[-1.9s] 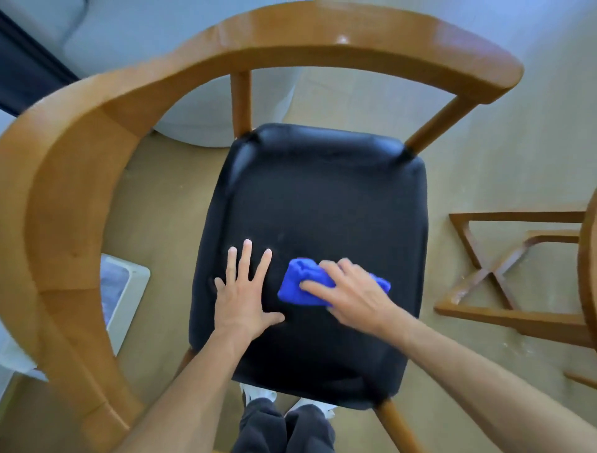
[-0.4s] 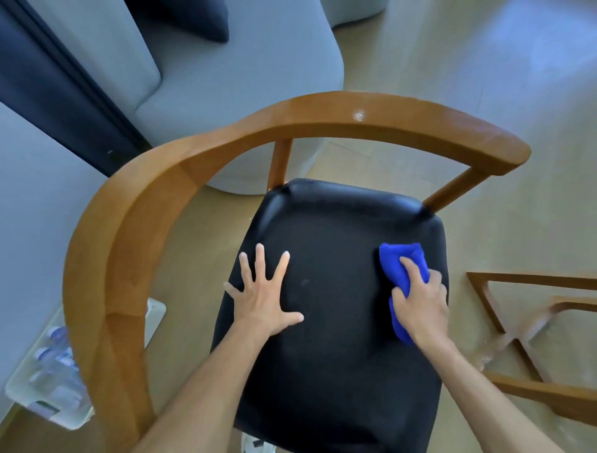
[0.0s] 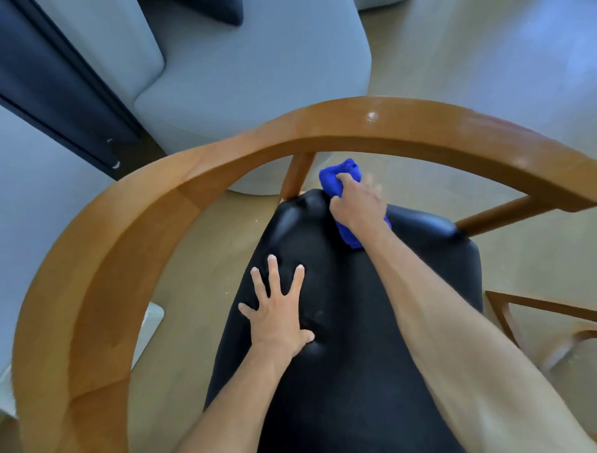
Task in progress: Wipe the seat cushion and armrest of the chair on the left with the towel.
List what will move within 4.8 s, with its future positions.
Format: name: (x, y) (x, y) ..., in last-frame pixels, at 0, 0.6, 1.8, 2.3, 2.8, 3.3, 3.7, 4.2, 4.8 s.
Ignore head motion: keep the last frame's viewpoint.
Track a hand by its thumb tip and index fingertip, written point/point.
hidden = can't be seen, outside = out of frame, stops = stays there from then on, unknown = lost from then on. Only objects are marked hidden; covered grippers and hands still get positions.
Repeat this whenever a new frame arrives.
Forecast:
blue towel: (345, 194) (462, 258) (345, 259) (344, 277) (417, 265) (304, 248) (334, 247) (280, 251) (353, 290)
left hand: (310, 334)/(298, 263) (312, 336)/(299, 264) (313, 335)/(298, 266) (358, 257)/(327, 230) (428, 279)/(428, 235) (318, 238)/(298, 204) (345, 267)/(332, 232) (283, 263)/(281, 231) (342, 322)/(348, 285)
right hand: (342, 196)/(343, 177) (459, 271)/(461, 241) (321, 271)/(343, 243) (415, 315)/(427, 290) (420, 314)/(434, 289) stops

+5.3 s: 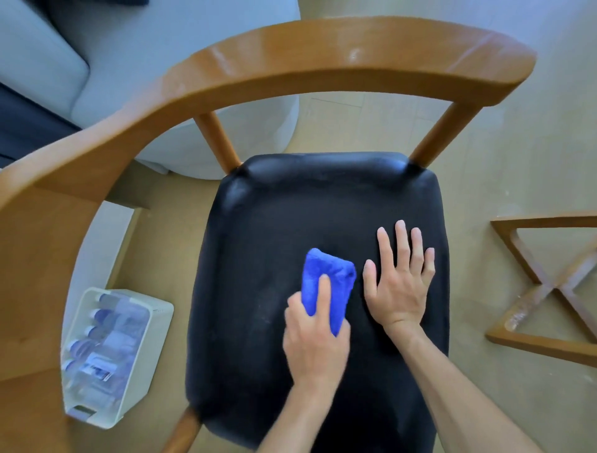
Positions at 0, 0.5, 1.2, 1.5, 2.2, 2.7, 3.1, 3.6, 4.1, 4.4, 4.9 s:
blue towel: (328, 288) (216, 307) (346, 370) (307, 356) (448, 258) (387, 255) (338, 372) outside hidden hidden hidden
left hand: (345, 324)/(325, 280) (231, 317)/(204, 289) (250, 325)/(244, 296) (222, 334)/(229, 303) (248, 331)/(238, 308) (248, 335)/(236, 308) (242, 333)/(234, 306) (215, 403)/(239, 387) unknown
right hand: (377, 257)/(389, 229) (374, 259)/(387, 231) (323, 346)/(352, 299) (291, 395)/(286, 339) (452, 264)/(440, 225) (404, 262)/(370, 237) (359, 420)/(315, 381) (294, 447)/(265, 392) unknown

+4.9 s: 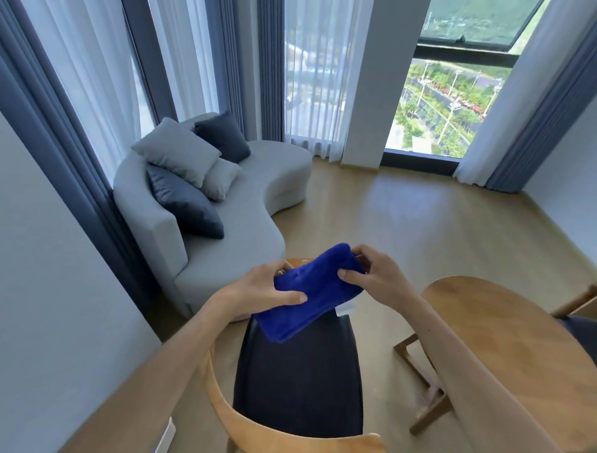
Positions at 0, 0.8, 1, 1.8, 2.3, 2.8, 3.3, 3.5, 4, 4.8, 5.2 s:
blue towel: (310, 292) (310, 319) (315, 353) (343, 451) (374, 450) (261, 426) (267, 437) (262, 428) (226, 403) (208, 355) (203, 345)
left hand: (308, 294)/(300, 276) (283, 300)/(283, 290) (286, 325)/(285, 322) (295, 410)/(303, 401) (246, 400)/(243, 398) (243, 392)/(246, 389) outside/(300, 431) (280, 445)/(284, 435) (243, 414)/(251, 409) (219, 366)/(223, 347) (203, 347)/(197, 335)
right hand: (340, 269)/(342, 259) (348, 324)/(351, 316) (349, 354)/(351, 348) (353, 444)/(358, 420) (368, 438)/(374, 422) (245, 427)/(255, 408) (318, 428)/(316, 436) (318, 428)/(315, 436) (317, 426)/(315, 437) (248, 406)/(249, 421) (239, 408)/(244, 415)

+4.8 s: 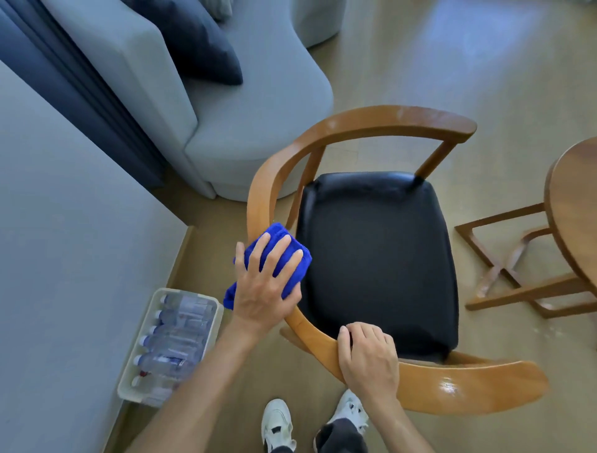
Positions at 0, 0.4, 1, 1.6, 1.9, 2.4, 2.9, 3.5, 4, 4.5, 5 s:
blue towel: (272, 262) (265, 251) (243, 232) (251, 191) (242, 249) (252, 193) (260, 178) (287, 148) (279, 154) (299, 144) (357, 125)
left hand: (292, 277)/(294, 250) (267, 255)/(252, 234) (230, 215)/(237, 203) (244, 169)/(252, 164) (235, 229)/(237, 216) (243, 173)/(253, 170) (250, 159)/(259, 159) (276, 133)/(281, 130) (253, 159)/(248, 153) (288, 145)/(274, 140) (291, 145)/(275, 144)
right hand: (345, 330)/(344, 344) (332, 332)/(333, 332) (263, 194)/(260, 175) (258, 153)/(261, 143) (264, 160)/(264, 145) (264, 150)/(264, 149) (268, 143)/(261, 152) (288, 159)/(285, 127) (276, 155)/(274, 135) (290, 140)/(280, 128) (333, 106)/(347, 106)

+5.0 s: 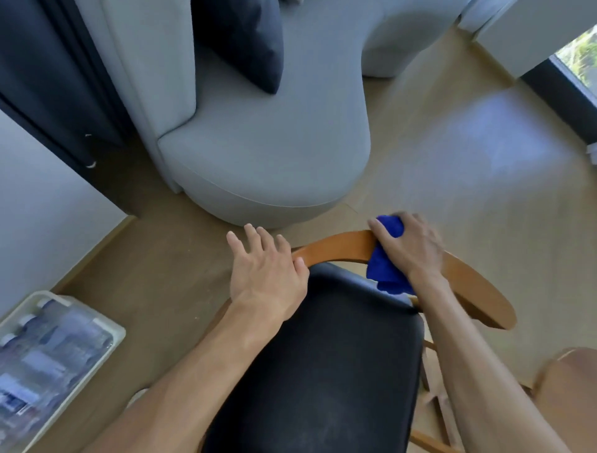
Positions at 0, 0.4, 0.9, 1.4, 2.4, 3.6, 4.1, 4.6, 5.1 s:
blue towel: (390, 255) (400, 257) (408, 256) (476, 296) (409, 250) (383, 257) (315, 282) (255, 368) outside
left hand: (297, 254)/(276, 229) (297, 253)/(279, 232) (358, 243)/(336, 210) (377, 244)/(354, 215) (361, 226)/(352, 218) (313, 239)/(329, 227) (310, 239)/(331, 225) (310, 251)/(336, 237) (323, 283)/(332, 254)
right hand: (374, 217)/(388, 220) (398, 233)/(405, 220) (394, 240)/(402, 223) (477, 269)/(484, 264) (393, 240)/(404, 230) (369, 250)/(392, 243) (334, 278)/(346, 268) (246, 365)/(278, 332) outside

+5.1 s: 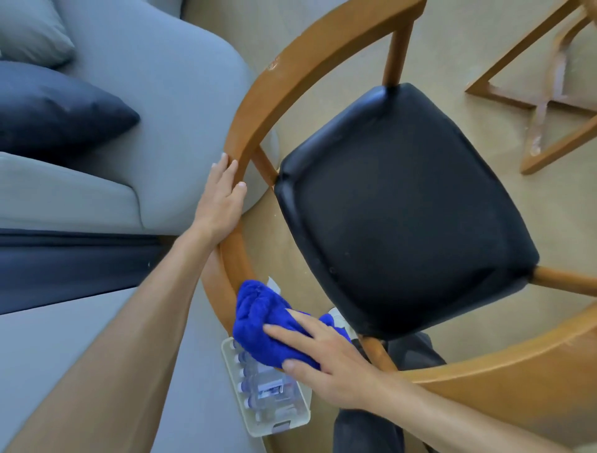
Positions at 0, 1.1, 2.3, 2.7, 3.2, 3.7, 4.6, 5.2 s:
blue towel: (278, 327) (371, 368) outside hidden hidden hidden hidden hidden
left hand: (240, 179)/(232, 156) (265, 244)/(248, 217) (563, 317)/(510, 281) unknown
right hand: (281, 359)/(260, 323) (355, 392)/(343, 353) outside unknown

